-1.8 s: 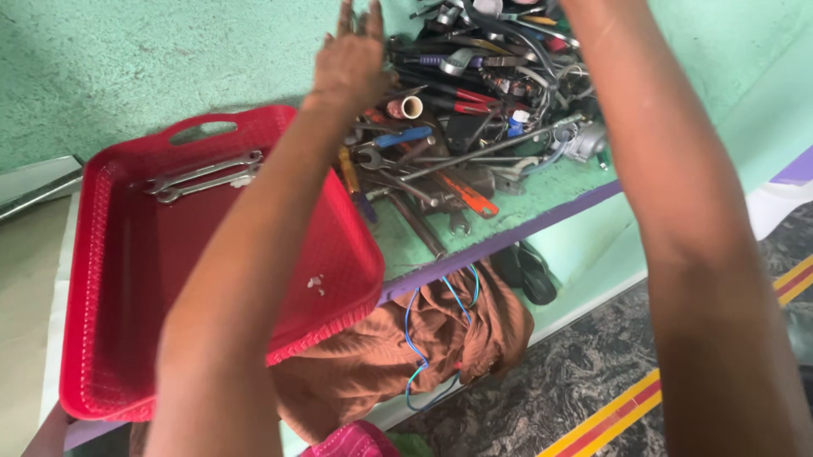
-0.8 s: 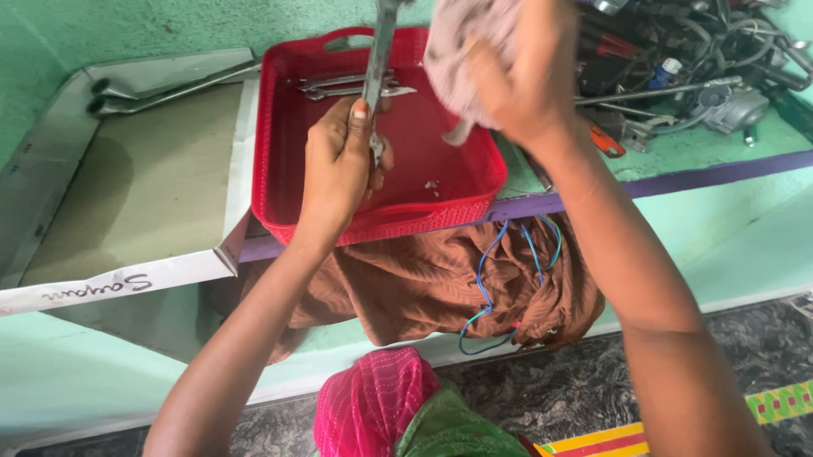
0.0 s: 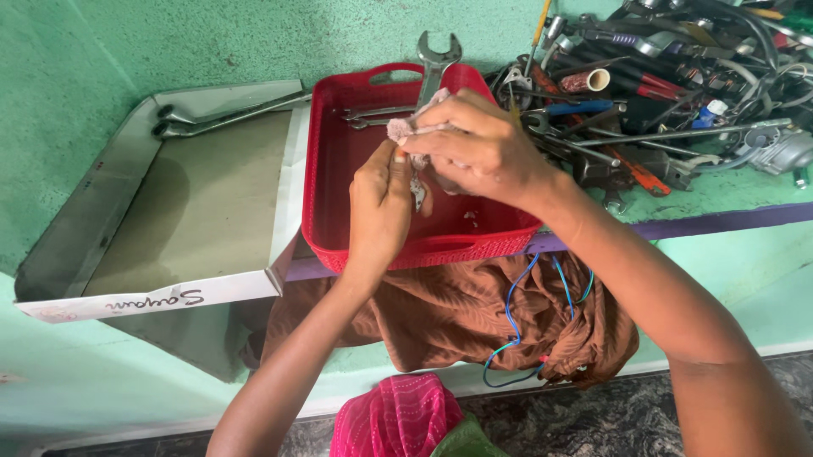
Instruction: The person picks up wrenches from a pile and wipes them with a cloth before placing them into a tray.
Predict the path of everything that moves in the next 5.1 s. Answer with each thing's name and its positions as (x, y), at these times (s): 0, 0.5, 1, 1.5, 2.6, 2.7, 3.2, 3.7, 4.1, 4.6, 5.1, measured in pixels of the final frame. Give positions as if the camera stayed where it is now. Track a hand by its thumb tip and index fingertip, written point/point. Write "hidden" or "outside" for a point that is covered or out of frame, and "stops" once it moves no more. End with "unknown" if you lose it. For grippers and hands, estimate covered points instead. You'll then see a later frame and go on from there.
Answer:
pink cloth: (422, 133) (418, 117) (443, 133) (430, 138) (459, 140) (454, 140) (463, 131) (436, 136) (454, 140) (496, 125) (507, 121)
large open-end wrench: (428, 108) (419, 126) (423, 130) (428, 133) (438, 142) (437, 141) (445, 133) (435, 121) (449, 102) (376, 117) (410, 152)
left hand: (401, 147)/(419, 163) (395, 148)/(416, 170) (396, 154)/(407, 184) (403, 153)/(412, 188) (415, 153)/(419, 189) (414, 154)/(419, 188) (417, 155)/(420, 186) (415, 156)/(420, 177) (438, 172)/(416, 151) (367, 134)/(354, 129) (379, 159)/(378, 149)
right hand: (431, 150)/(411, 143) (428, 125)/(403, 103) (438, 103)/(420, 91) (426, 137)/(417, 132) (455, 99)/(441, 98) (441, 113)/(429, 115) (476, 95)/(458, 77) (431, 145)/(423, 142) (452, 125)/(437, 123) (522, 88)/(517, 69) (541, 94)/(551, 89)

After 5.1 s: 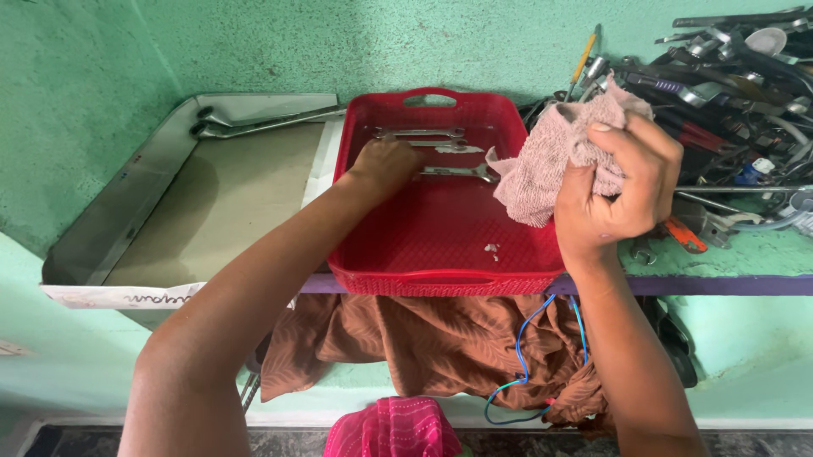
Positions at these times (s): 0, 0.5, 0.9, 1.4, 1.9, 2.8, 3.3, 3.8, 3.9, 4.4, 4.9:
pink cloth: (553, 155) (624, 176) (554, 215) (556, 230) (560, 226) (559, 220) (555, 215) stops
large open-end wrench: (445, 171) (439, 171) (433, 173) (434, 171) (434, 171) (426, 150) stops
left hand: (413, 176)/(413, 165) (401, 168)/(407, 162) (400, 166)/(403, 161) (398, 167)/(400, 167) (398, 168)/(399, 165) (426, 130)/(421, 119) (444, 154)/(423, 129) (407, 136)/(408, 133) (406, 136)/(407, 132) (410, 148)/(407, 127) (414, 137)/(414, 129)
right hand: (592, 130)/(605, 127) (679, 158)/(684, 139) (566, 183)/(565, 162) (566, 203)/(559, 190) (548, 233)/(564, 181) (565, 241)/(565, 188) (562, 239)/(563, 185) stops

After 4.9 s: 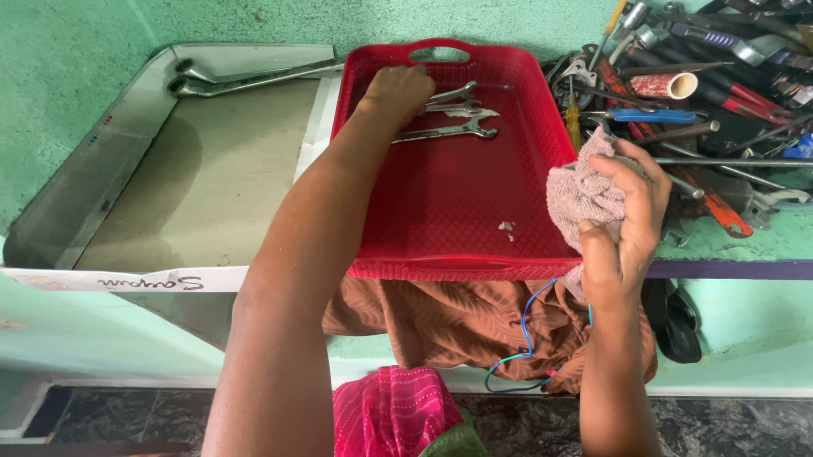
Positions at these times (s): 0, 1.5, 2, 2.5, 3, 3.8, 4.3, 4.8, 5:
large open-end wrench: (437, 132) (437, 132) (437, 132) (437, 132) (437, 132) (437, 132) (437, 132) (437, 132) (464, 125)
wide open-end wrench: (438, 96) (455, 155) (461, 154) (473, 169) (474, 173) (474, 169) (461, 169) (453, 169) (453, 169)
slim open-end wrench: (445, 107) (445, 107) (445, 107) (467, 137) (490, 169) (486, 174) hidden hidden hidden
left hand: (417, 101)/(417, 92) (441, 171)/(436, 163) (446, 169)/(445, 157) (451, 179)/(457, 164) (459, 179)/(462, 166) (451, 172)/(457, 160) (437, 176)/(441, 159) (448, 148)/(440, 132) (427, 143)/(431, 128)

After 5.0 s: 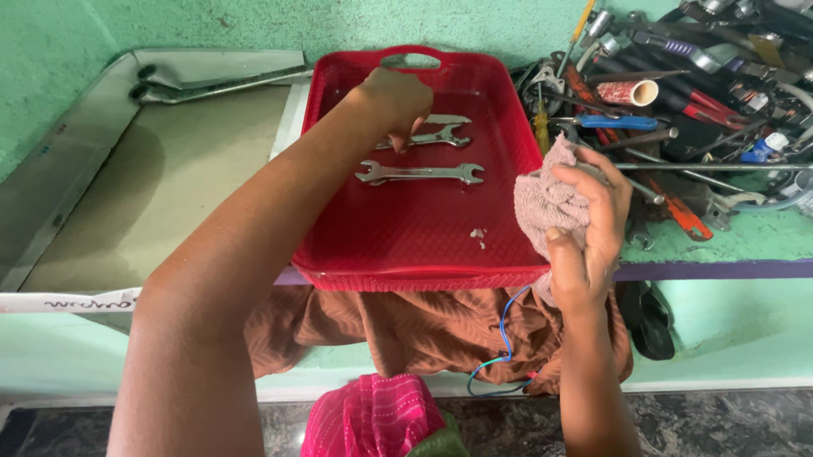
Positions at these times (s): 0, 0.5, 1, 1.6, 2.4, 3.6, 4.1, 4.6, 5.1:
pink cloth: (549, 207) (554, 203) (551, 202) (556, 201) (556, 213) (565, 226) (554, 232) (594, 236) (761, 302)
large open-end wrench: (419, 138) (432, 112) (431, 99) (431, 101) (435, 106) (432, 109) (407, 104) stops
left hand: (399, 149)/(403, 134) (407, 110)/(413, 107) (405, 93)/(407, 91) (407, 96)/(412, 93) (403, 110)/(405, 108) (412, 114)/(411, 114) (447, 97)/(442, 91) (522, 83)/(519, 84) (512, 98)/(504, 103)
right hand: (555, 232)/(557, 180) (559, 238)/(562, 175) (556, 232)/(561, 180) (561, 234)/(565, 181) (560, 243)/(562, 189) (576, 251)/(570, 205) (581, 239)/(555, 208) (621, 206)/(595, 185) outside/(781, 252)

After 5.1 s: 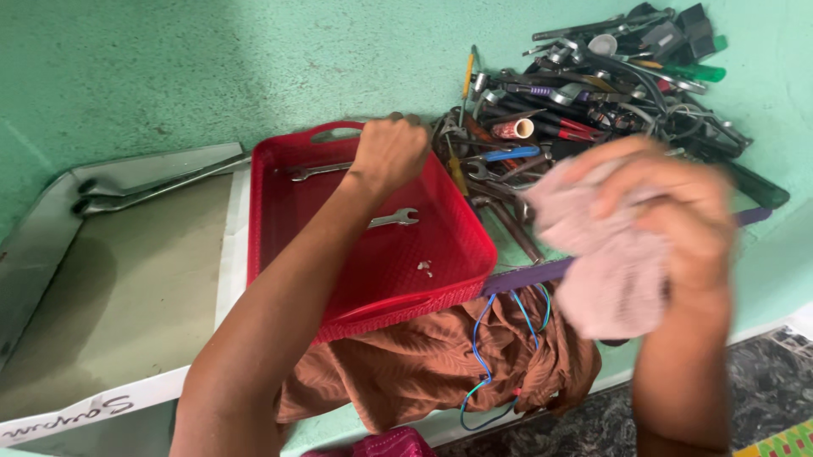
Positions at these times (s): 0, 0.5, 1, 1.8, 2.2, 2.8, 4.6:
pink cloth: (603, 248) (642, 139) (587, 120) hidden hidden (608, 91) hidden
left hand: (415, 143)/(410, 148) (415, 146)/(410, 150) (416, 149)/(411, 152) (422, 153)/(415, 156) (424, 155)/(415, 159) (427, 157)/(418, 161) (436, 153)/(421, 148)
right hand: (636, 215)/(602, 210) (601, 81)/(605, 75) (553, 113)/(566, 88) (580, 54)/(587, 45) unknown

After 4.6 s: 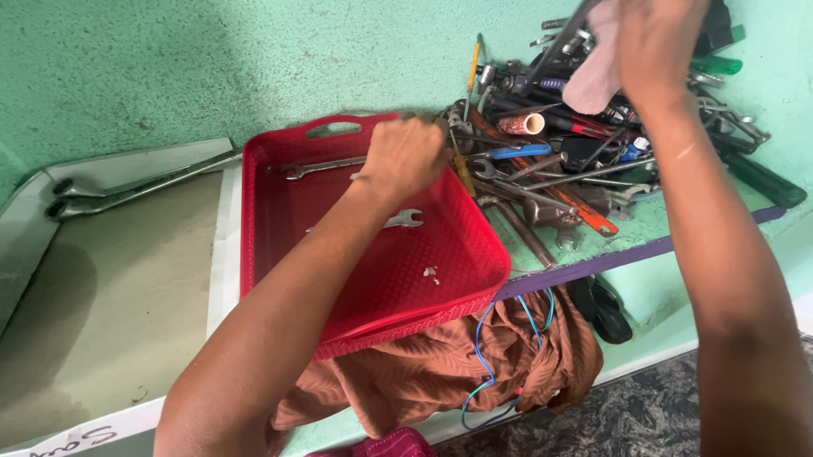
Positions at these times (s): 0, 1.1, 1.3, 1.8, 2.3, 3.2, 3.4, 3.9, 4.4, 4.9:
pink cloth: hidden (550, 130) (600, 113) (605, 102) (619, 96) (368, 180) (370, 207) (388, 129) (390, 176) (373, 172)
long ring spanner: hidden (519, 130) (562, 87) (579, 62) (559, 54) (351, 124) (345, 139) (366, 140) (362, 143) (377, 160)
left hand: (445, 152)/(428, 147) (448, 159)/(433, 124) (448, 158)/(435, 124) (448, 151)/(438, 89) (465, 114)/(434, 105) (368, 237)/(353, 276) (361, 237)/(351, 270) (376, 237)/(353, 268) (363, 240)/(344, 263) (364, 244)/(346, 257)

